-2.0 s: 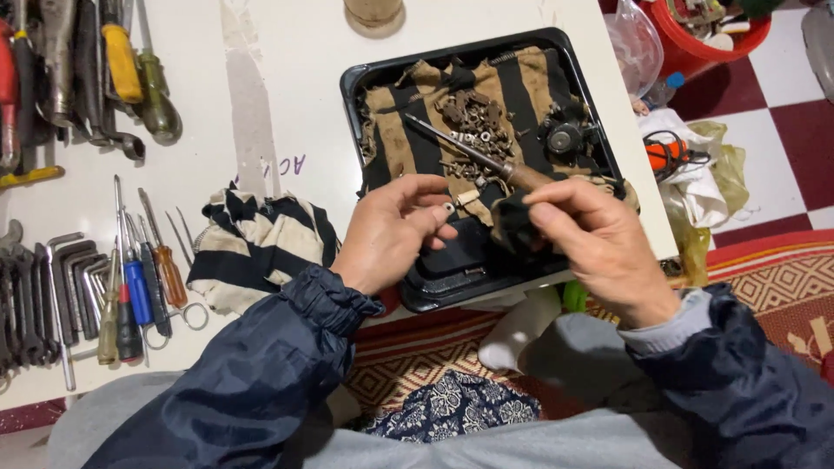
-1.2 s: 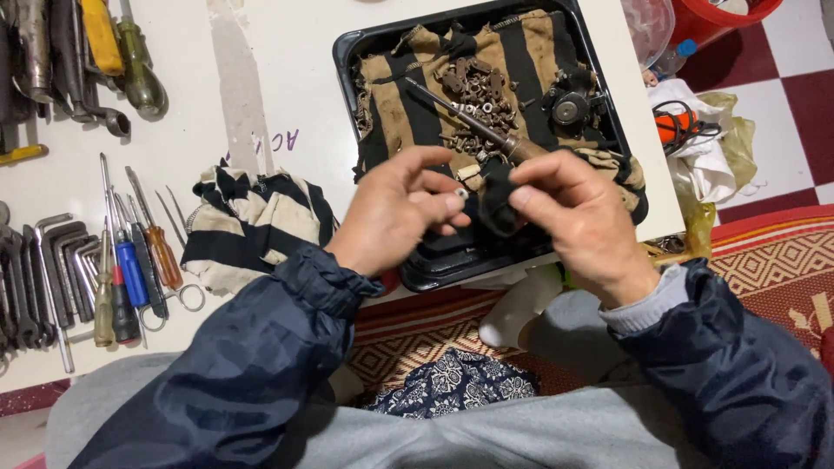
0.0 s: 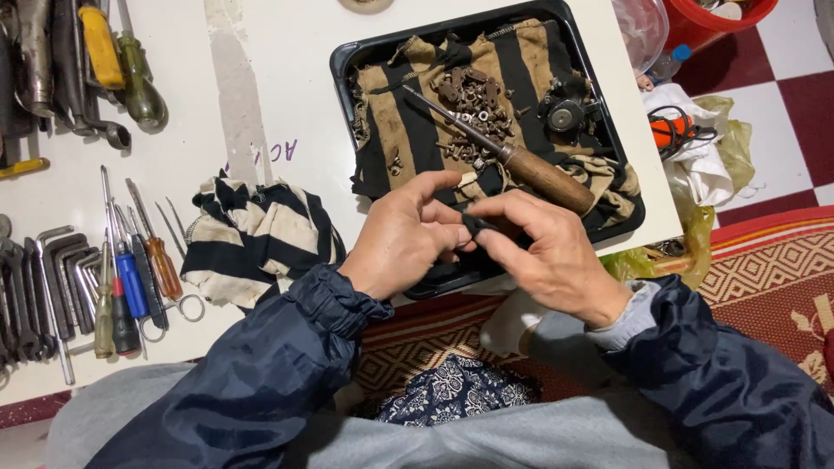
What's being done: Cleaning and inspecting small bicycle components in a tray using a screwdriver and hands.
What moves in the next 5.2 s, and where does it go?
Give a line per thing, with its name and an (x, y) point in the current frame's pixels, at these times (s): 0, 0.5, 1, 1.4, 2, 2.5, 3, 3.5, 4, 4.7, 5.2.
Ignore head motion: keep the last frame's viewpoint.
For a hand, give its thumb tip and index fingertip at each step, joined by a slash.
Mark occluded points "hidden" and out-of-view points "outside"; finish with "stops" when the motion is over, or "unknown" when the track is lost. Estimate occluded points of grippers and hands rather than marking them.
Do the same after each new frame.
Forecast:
black and tan striped rag: (477, 225) (502, 224) (491, 228) (498, 223) (499, 216) (477, 236) (474, 245) (481, 234) (486, 253) (481, 234) (478, 244)
left hand: (466, 234)/(458, 180) (468, 224)/(464, 189) (472, 229)/(469, 196) (462, 223)/(454, 192) (467, 221)/(461, 187) (474, 229)/(475, 205) (474, 228)/(474, 218) (474, 223)/(472, 218) (474, 219)/(473, 218) (475, 219)/(474, 207) (462, 226)/(466, 218)
right hand: (477, 230)/(466, 210) (505, 206)/(502, 182) (492, 227)/(484, 203) (500, 211)/(500, 184) (503, 207)/(506, 179) (490, 236)/(477, 204) (480, 232)/(475, 212) (485, 225)/(478, 213) (480, 232)/(474, 216) (490, 229)/(486, 217) (488, 237)/(477, 227)

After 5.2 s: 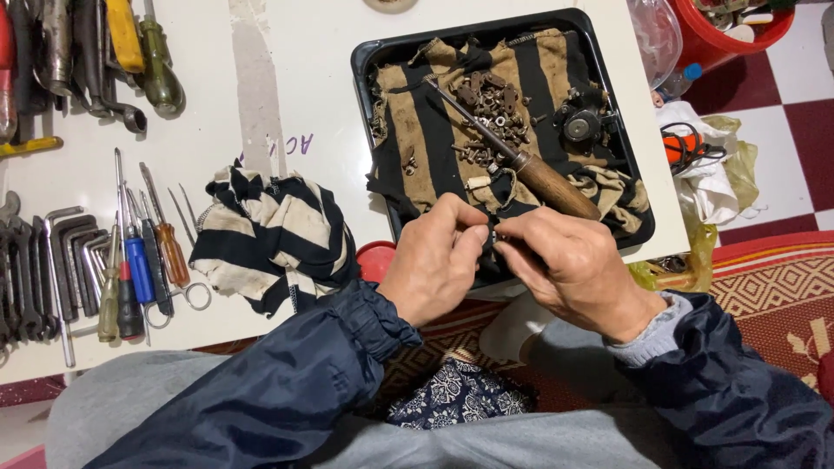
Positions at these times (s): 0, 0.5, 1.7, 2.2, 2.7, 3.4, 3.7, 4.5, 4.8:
black and tan striped rag: (490, 248) (488, 249) (484, 257) (485, 259) (475, 236) (485, 248) (478, 232) (490, 246) (490, 246)
left hand: (475, 228)/(480, 221) (472, 226)/(475, 218) (469, 229)/(468, 223) (470, 231)/(470, 223) (456, 211)/(457, 207) (479, 240)/(478, 221) (462, 223)/(463, 208) (451, 211)/(456, 202) (404, 173)/(401, 163)
right hand: (502, 241)/(493, 231) (500, 241)/(498, 229) (489, 252)/(490, 244) (489, 251)/(491, 245) (497, 232)/(495, 222) (497, 245)/(489, 240) (494, 244)/(490, 235) (505, 235)/(503, 223) (506, 231)/(502, 221)

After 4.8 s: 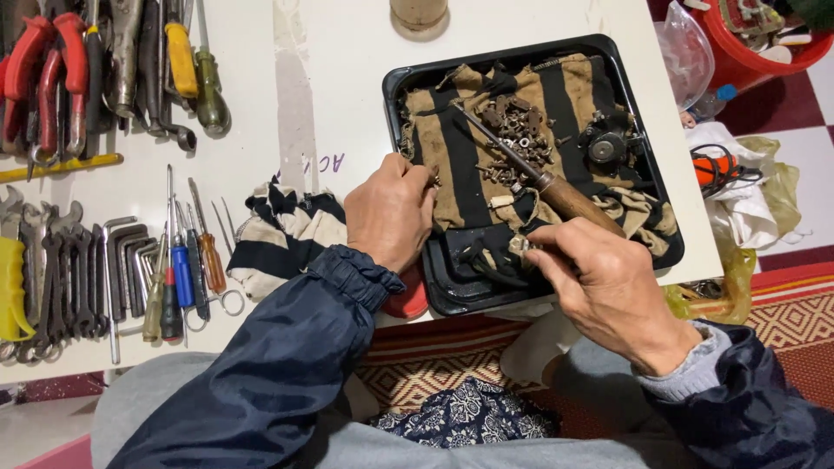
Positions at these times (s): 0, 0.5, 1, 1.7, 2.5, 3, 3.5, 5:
small silver metal fitting: (519, 244) (522, 245) (520, 248) (535, 221) (532, 225) (532, 228) (528, 231) (525, 226)
flat brown metal plate: hidden hidden hidden (483, 201) (520, 228) (521, 229) (521, 236) (521, 217)
left hand: (429, 191)/(427, 182) (429, 193)/(425, 182) (425, 193)/(419, 191) (474, 210)/(473, 202) (508, 237)/(514, 212) (515, 243)/(516, 215) (511, 235)/(516, 222) (520, 224)/(522, 203)
right hand: (528, 250)/(524, 240) (531, 251)/(525, 242) (530, 253)/(522, 243) (546, 232)/(542, 216) (537, 225)/(543, 213) (539, 223)/(546, 211) (541, 221)/(545, 213) (532, 231)/(534, 218)

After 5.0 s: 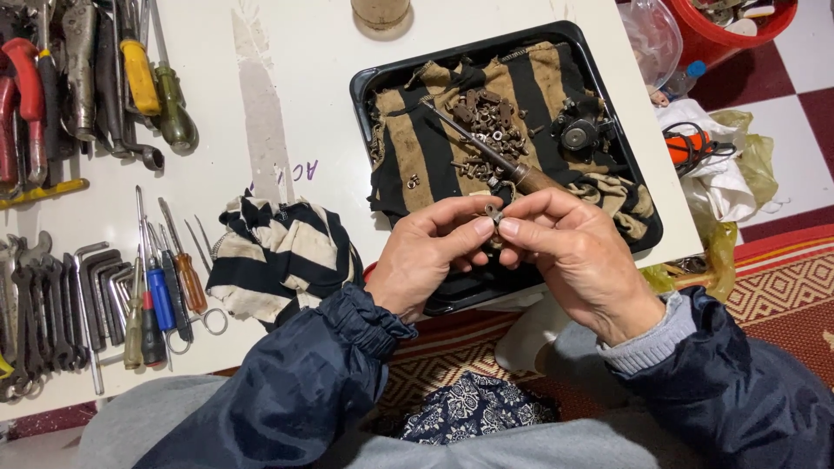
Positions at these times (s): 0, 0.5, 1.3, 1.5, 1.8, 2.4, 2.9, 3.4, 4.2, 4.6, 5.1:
small silver metal fitting: (496, 221) (492, 217) (385, 153) (364, 166) (355, 182) (355, 189) (373, 197) (381, 197) (409, 202) stops
flat brown metal plate: (491, 212) (485, 212) (382, 146) (363, 160) (353, 177) (354, 184) (372, 192) (379, 191) (403, 191) hidden hidden
left hand: (490, 220)/(492, 198) (486, 221)/(488, 202) (377, 158)/(385, 149) (357, 173)/(360, 157) (345, 185)/(351, 171) (345, 190)/(353, 176) (362, 199)/(370, 181) (368, 198)/(379, 184) (399, 208)/(406, 194) (396, 205)/(401, 189) (401, 206)/(403, 187)
right hand: (503, 225)/(506, 213) (493, 229)/(497, 207) (448, 199)/(438, 187) (427, 191)/(416, 182) (417, 183)/(402, 184) (422, 190)/(415, 175) (412, 182)/(398, 189) (408, 190)/(406, 174) (410, 195)/(408, 184) (403, 200)/(401, 187) (404, 199)/(399, 188)

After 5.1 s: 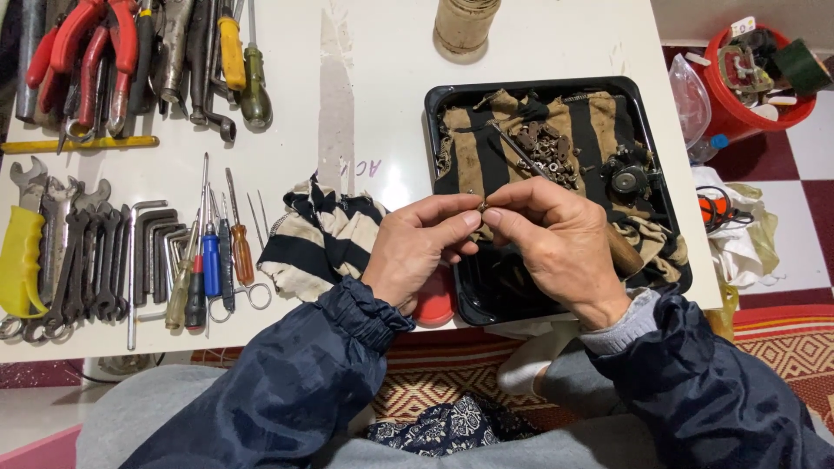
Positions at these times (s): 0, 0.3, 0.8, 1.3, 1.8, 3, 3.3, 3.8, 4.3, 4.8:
left hand: (477, 216)/(475, 199) (484, 216)/(479, 192) (487, 217)/(483, 192) (482, 224)/(486, 202) (482, 224)/(485, 199) (480, 227)/(483, 204) (480, 227)/(481, 198) (483, 226)/(480, 201) (488, 226)/(487, 201) (493, 227)/(490, 202)

